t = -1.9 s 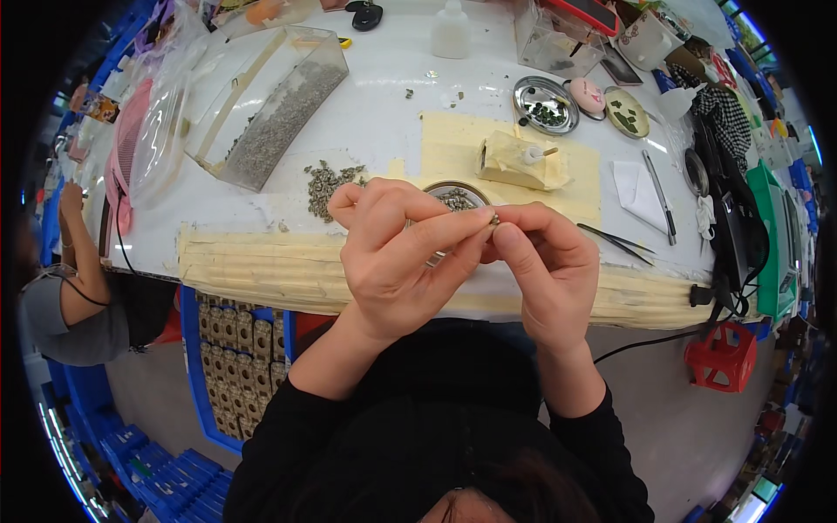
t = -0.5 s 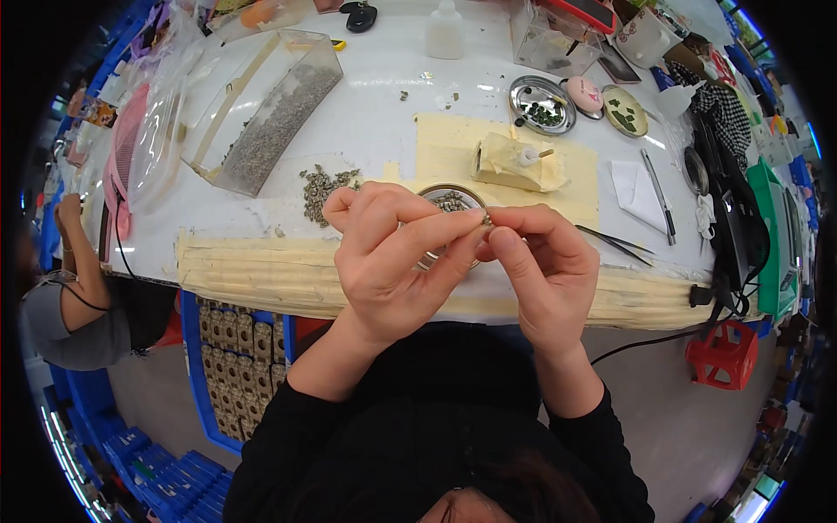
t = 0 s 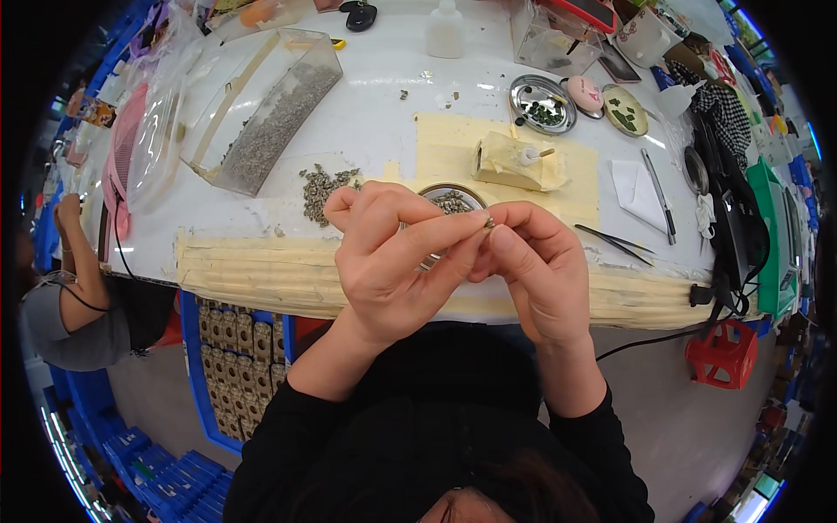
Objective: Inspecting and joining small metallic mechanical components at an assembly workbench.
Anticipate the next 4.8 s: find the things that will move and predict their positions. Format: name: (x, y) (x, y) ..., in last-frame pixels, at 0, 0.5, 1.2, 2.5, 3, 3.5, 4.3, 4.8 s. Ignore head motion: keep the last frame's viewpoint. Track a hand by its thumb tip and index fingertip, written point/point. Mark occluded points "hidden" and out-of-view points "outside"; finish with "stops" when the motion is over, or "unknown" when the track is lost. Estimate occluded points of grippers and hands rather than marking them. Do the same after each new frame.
right hand: (492, 234)/(479, 217) (498, 232)/(492, 209) (492, 238)/(479, 220) (509, 229)/(478, 214) (509, 227)/(482, 214) (512, 226)/(484, 214) (511, 232)/(494, 208) (511, 236)/(490, 208)

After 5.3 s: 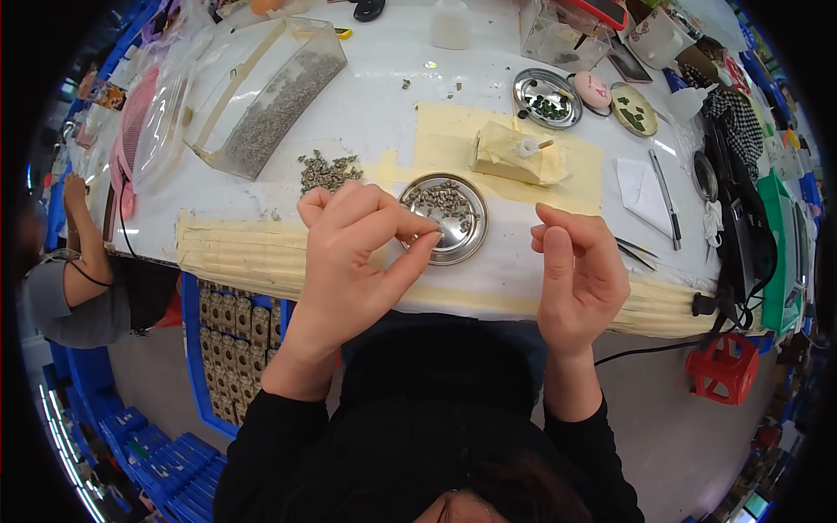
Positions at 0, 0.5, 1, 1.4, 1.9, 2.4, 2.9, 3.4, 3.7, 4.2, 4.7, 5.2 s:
small metal component: hidden hidden hidden hidden (434, 196) (482, 201) (475, 199) (477, 201) (474, 199) (470, 197) (461, 191) (463, 203)
left hand: (419, 240)/(425, 231) (354, 183)/(354, 174) (359, 179)/(352, 173) (354, 180)/(348, 178) (417, 204)/(417, 192) (463, 207)/(475, 198) (458, 217)/(462, 193) (460, 216)/(463, 194) (460, 216)/(463, 193) (457, 216)/(459, 191) (453, 208)/(452, 188) (456, 218)/(457, 198)
right hand: (538, 230)/(538, 212) (531, 242)/(533, 230) (530, 235)/(529, 224) (526, 235)/(525, 223) (503, 232)/(506, 215) (490, 207)/(492, 184) (485, 208)/(485, 187) (483, 209)/(493, 191) (478, 212)/(485, 192) (477, 213)/(480, 186) (474, 214)/(466, 175) (477, 214)/(473, 193)

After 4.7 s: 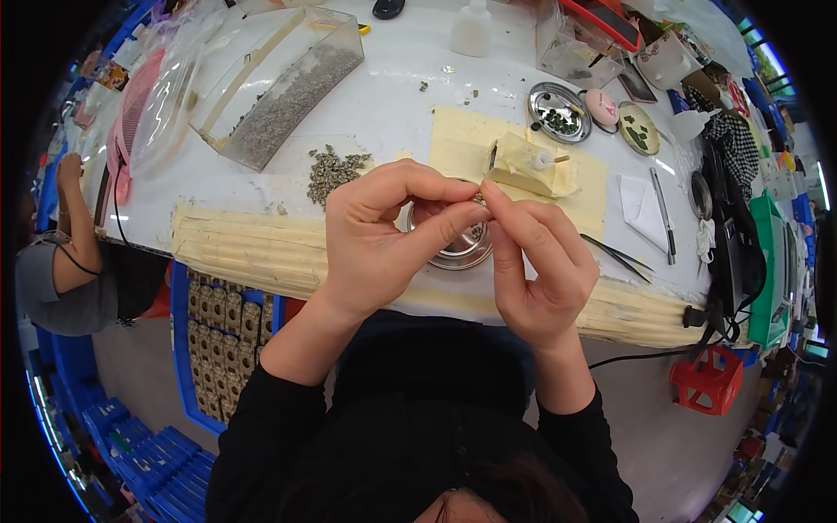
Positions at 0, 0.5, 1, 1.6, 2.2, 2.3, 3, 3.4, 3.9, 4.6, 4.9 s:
small metal component: (479, 197) (480, 209) (489, 217) (488, 209) (499, 213) (497, 211) (499, 214) (500, 219) (487, 210) stops
left hand: (469, 213)/(470, 193) (473, 223)/(475, 204) (477, 231)/(481, 212) (474, 226)/(480, 202) (476, 221)/(484, 205) (475, 218)/(484, 201) (480, 225)/(489, 205) (476, 227)/(485, 212) (467, 215)/(470, 199) stops
right hand: (488, 221)/(488, 183) (491, 221)/(494, 200) (496, 218)/(505, 212) (498, 216)/(505, 204) (516, 223)/(513, 205) (509, 231)/(507, 210) (510, 223)/(502, 214) (509, 224)/(503, 220) (493, 243)/(494, 214) (507, 229)/(487, 202) (520, 223)/(513, 194)

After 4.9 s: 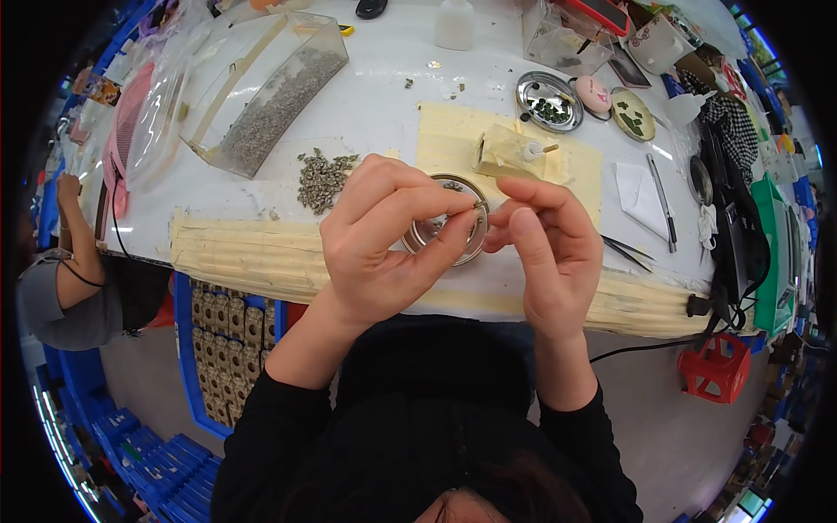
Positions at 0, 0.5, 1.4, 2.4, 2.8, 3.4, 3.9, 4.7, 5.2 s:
glue applicator needle with tan handle: (549, 149) (549, 149) (548, 146) (541, 197) (540, 196) (539, 193) (539, 194) (569, 143) (549, 146)
right hand: (509, 216)/(501, 186) (522, 226)/(518, 209) (556, 156)/(567, 146) (538, 192)/(545, 187) (536, 190)/(544, 187) (533, 184)/(546, 190) (533, 186)/(546, 191) (573, 140)/(587, 148) (492, 215)/(483, 198)

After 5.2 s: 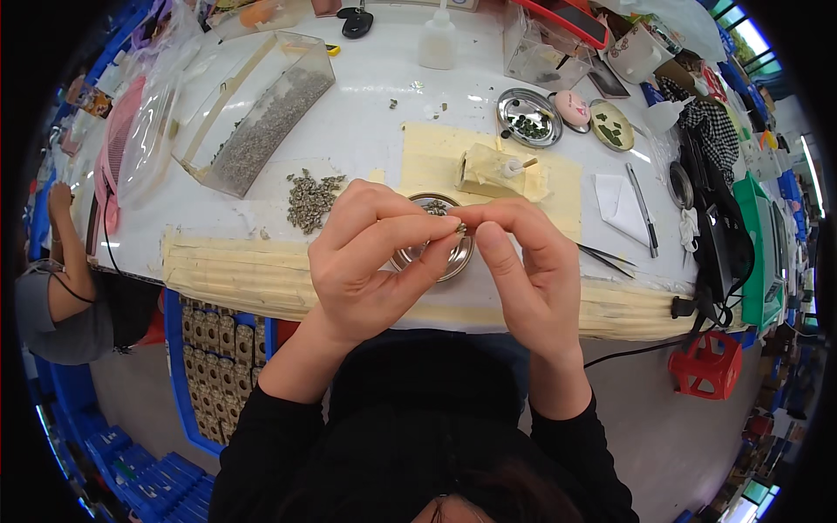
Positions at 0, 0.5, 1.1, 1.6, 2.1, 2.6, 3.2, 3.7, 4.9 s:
right hand: (476, 231)/(466, 215) (463, 251)/(467, 217) (462, 261)/(464, 224) (469, 257)/(465, 214) (457, 259)/(455, 217) (457, 257)/(462, 214) (459, 254)/(456, 219) (490, 251)/(476, 221) (482, 260)/(464, 218)

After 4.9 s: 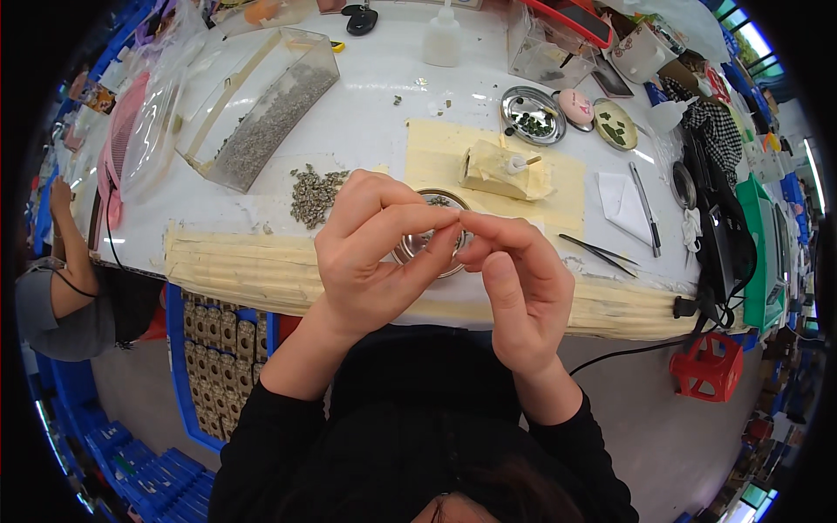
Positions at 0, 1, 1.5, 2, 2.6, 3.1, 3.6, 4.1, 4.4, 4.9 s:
small metal component: (460, 218) (461, 218) (473, 235) (477, 234) (467, 225) (473, 229) (484, 236) (473, 226) (467, 223) (466, 224)
left hand: (446, 226)/(447, 211) (447, 227)/(450, 213) (452, 240)/(462, 227) (464, 243)/(474, 221) (455, 231)/(456, 213) (454, 234)/(459, 219) (461, 243)/(476, 226) (456, 232)/(458, 218) (456, 230)/(458, 213) (448, 233)/(452, 215)
right hand: (485, 256)/(468, 214) (492, 248)/(470, 206) (482, 235)/(459, 233) (488, 237)/(476, 228) (463, 261)/(464, 232) (491, 241)/(472, 220) (489, 241)/(487, 230) (473, 245)/(476, 211) stops

